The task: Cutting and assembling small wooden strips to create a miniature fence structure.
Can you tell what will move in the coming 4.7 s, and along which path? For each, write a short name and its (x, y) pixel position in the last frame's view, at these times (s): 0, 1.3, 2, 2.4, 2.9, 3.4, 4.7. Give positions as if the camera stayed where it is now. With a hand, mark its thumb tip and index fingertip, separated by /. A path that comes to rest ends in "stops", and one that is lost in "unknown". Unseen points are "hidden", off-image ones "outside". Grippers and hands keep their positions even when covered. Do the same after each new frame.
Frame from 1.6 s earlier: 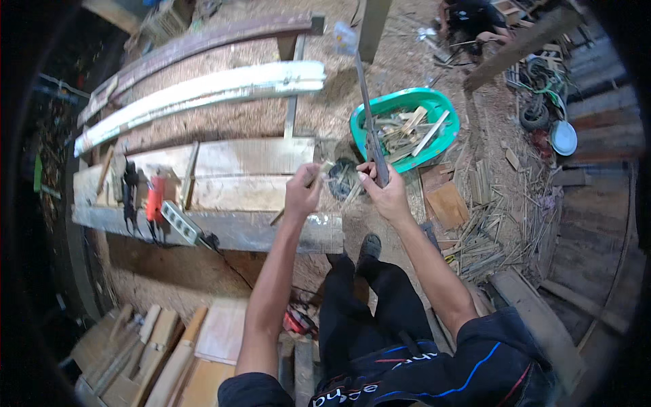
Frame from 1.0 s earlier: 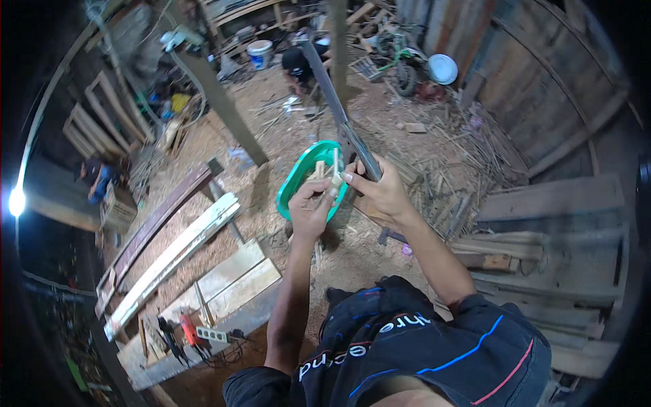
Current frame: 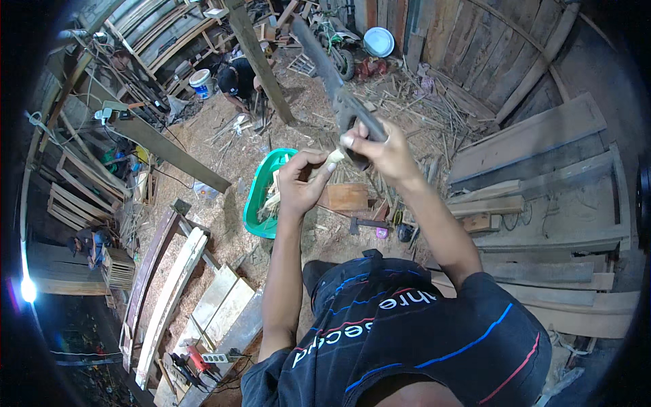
hand saw with black handle: (337, 90) (368, 195) (376, 188) stops
pale bamboo strip: (332, 161) (338, 182) (352, 165) (353, 160) (348, 184) (344, 191) (345, 191)
left hand: (329, 164)/(326, 158) (351, 193)/(353, 193) (351, 166)/(355, 167) (334, 179)/(327, 181) (333, 195)/(335, 193) stops
right hand: (346, 142)/(358, 140) (362, 206)/(366, 208) (352, 176)/(353, 176) (351, 175)/(351, 175) (348, 198)/(350, 196) (344, 204)/(346, 203) (344, 202)/(346, 202)

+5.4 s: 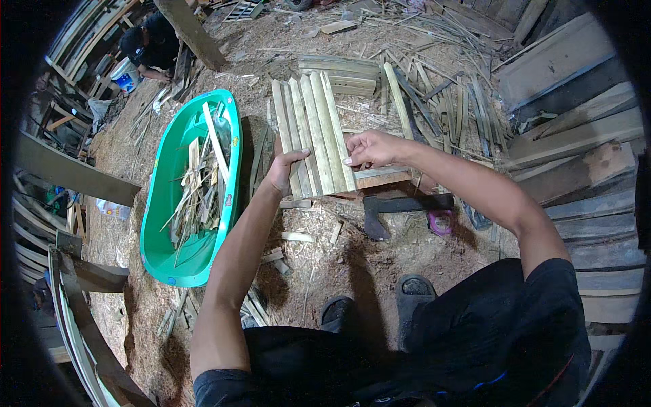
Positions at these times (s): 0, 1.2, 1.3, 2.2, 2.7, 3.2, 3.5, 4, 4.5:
pale bamboo strip: (338, 131) (338, 133) (335, 132) (347, 76) (366, 132) (290, 147) (287, 121) (301, 95) (404, 142)
miniature fence on plywood base: (333, 155) (332, 157) (331, 157) (345, 150) (339, 140) (345, 142) (342, 115) (341, 98) (344, 99)
left hand: (307, 150)/(315, 145) (304, 153)/(311, 145) (303, 152)/(307, 141) (314, 125)/(307, 122) (369, 141)/(376, 121) (305, 141)/(290, 130) (310, 137)/(301, 133) (314, 109)/(302, 103) (396, 149)/(392, 153)
right hand: (346, 165)/(349, 164) (343, 166)/(345, 165) (343, 165)/(344, 163) (353, 99)/(349, 92) (394, 140)/(391, 139) (369, 140)/(387, 120) (377, 128)/(392, 104) (370, 112)/(386, 94) (419, 157)/(425, 146)

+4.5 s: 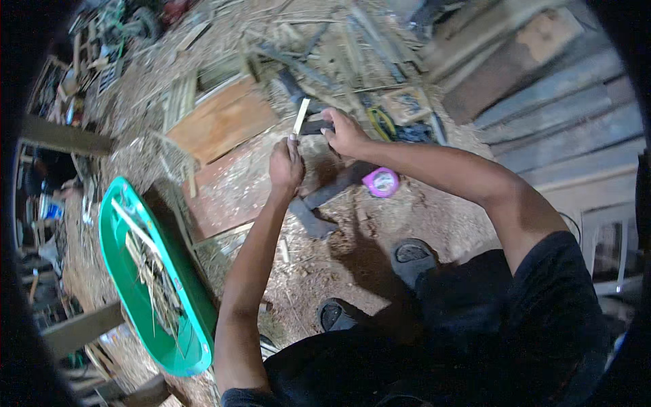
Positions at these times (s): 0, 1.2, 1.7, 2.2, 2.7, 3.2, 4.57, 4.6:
pale bamboo strip: (298, 124) (339, 127) (264, 186) (252, 202) (250, 203) (249, 201) (254, 198) (254, 198)
hatchet with dark handle: (324, 194) (324, 194) (324, 194) (324, 194) (324, 194) (321, 197) (314, 160) (315, 159)
left hand: (293, 137)/(293, 142) (338, 137)/(338, 119) (272, 182)/(272, 169) (275, 172)/(273, 168) (287, 170)/(288, 168) (267, 176)/(267, 176) (280, 170)/(275, 158) (280, 170)/(276, 158)
right hand: (323, 128)/(324, 114) (397, 103)/(399, 102) (345, 111)/(338, 108) (285, 166)/(282, 153) (291, 176)/(291, 165) (335, 206)/(316, 186) (314, 173)/(321, 172) (314, 172)/(321, 171)

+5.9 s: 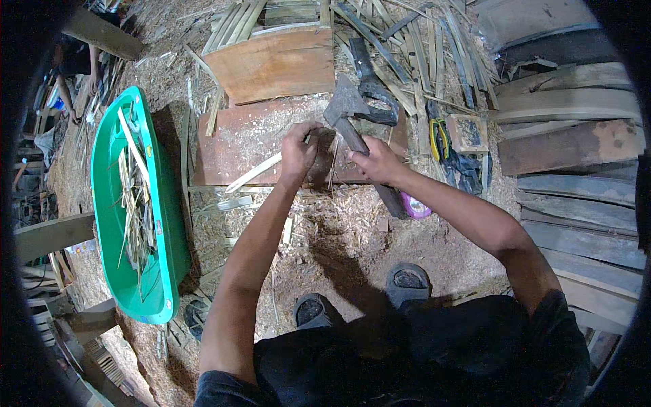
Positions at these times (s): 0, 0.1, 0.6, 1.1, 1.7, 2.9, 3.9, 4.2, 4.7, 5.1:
left hand: (317, 134)/(318, 126) (319, 133)/(320, 126) (322, 132)/(322, 127) (321, 134)/(314, 114) (320, 134)/(312, 112) (322, 134)/(313, 112) (324, 140)/(315, 118) stops

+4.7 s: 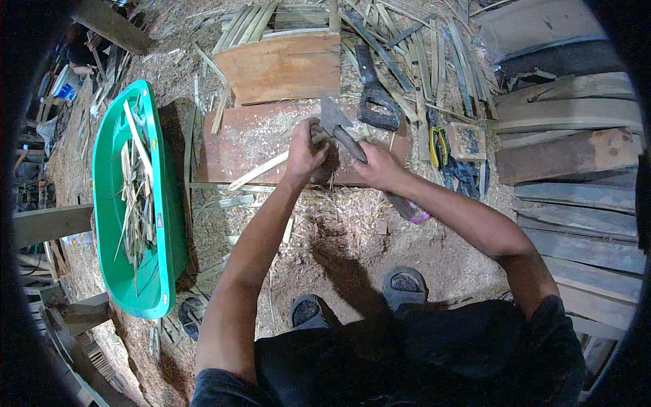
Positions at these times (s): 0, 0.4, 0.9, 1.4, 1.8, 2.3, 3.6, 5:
left hand: (325, 141)/(317, 122) (324, 141)/(316, 121) (325, 143)/(315, 121) (327, 141)/(317, 120) (326, 141)/(316, 119) (319, 153)/(321, 133) (329, 155)/(326, 132) (329, 155)/(326, 133)

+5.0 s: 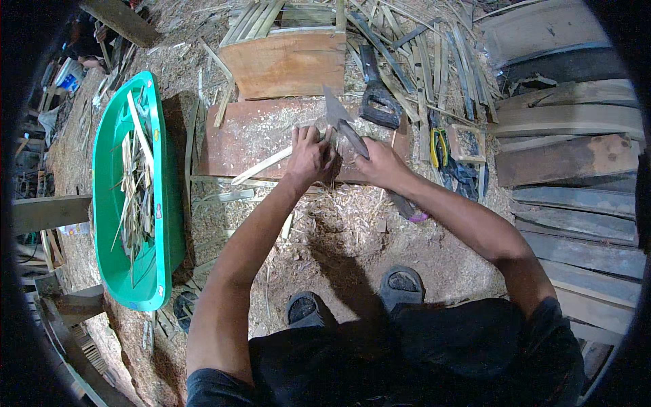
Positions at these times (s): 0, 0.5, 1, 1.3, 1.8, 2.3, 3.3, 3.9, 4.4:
pale bamboo strip: (282, 155) (280, 154) (282, 154) (281, 154) (283, 154) (283, 154) (282, 154) (279, 154) (257, 145)
hatchet with dark handle: (358, 143) (356, 140) (356, 140) (357, 138) (359, 138) (359, 145) (360, 140) (365, 135) (374, 148)
left hand: (331, 153)/(329, 130) (330, 152)/(328, 130) (331, 152)/(328, 130) (330, 153)/(329, 130) (331, 152)/(329, 129) (332, 152)/(329, 129) (332, 152)/(330, 129) (318, 144)/(320, 123) (296, 124)/(294, 119)
right hand: (354, 155)/(362, 151) (353, 152)/(360, 146) (354, 151)/(361, 144) (354, 150)/(360, 145) (354, 148)/(359, 144) (354, 151)/(361, 146) (354, 150)/(359, 145) (358, 145)/(364, 140) (369, 156)/(377, 148)

